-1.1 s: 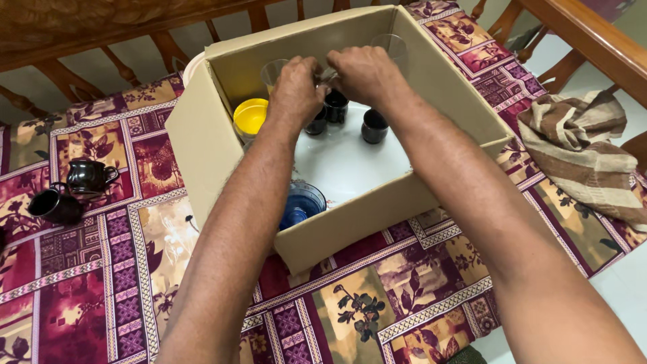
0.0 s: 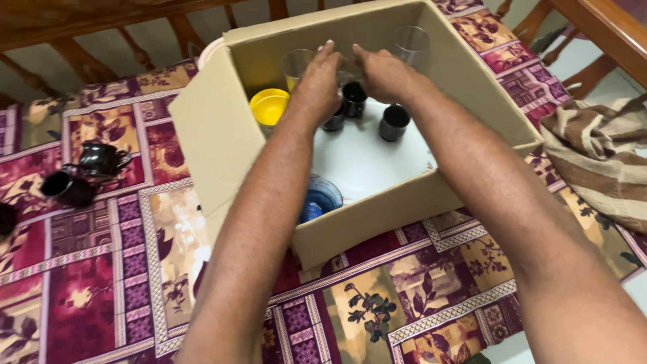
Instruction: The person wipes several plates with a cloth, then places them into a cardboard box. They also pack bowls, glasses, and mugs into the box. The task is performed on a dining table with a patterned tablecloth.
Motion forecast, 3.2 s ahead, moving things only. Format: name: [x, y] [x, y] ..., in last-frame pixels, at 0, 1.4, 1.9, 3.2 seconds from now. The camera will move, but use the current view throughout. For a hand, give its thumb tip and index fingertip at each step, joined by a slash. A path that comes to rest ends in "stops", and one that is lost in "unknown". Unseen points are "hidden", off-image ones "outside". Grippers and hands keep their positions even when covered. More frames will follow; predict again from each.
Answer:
black ceramic mug: [68, 189] [65, 166] [309, 65] [341, 116]
glossy black rounded mug: [100, 160] [37, 156] [352, 70] [370, 113]
left hand: [331, 92]/[344, 60] [97, 180]/[87, 164] [321, 98]/[309, 75] [338, 100]/[317, 89]
right hand: [370, 81]/[359, 47] [51, 142]/[45, 137] [355, 64]/[361, 56] [351, 90]/[366, 76]

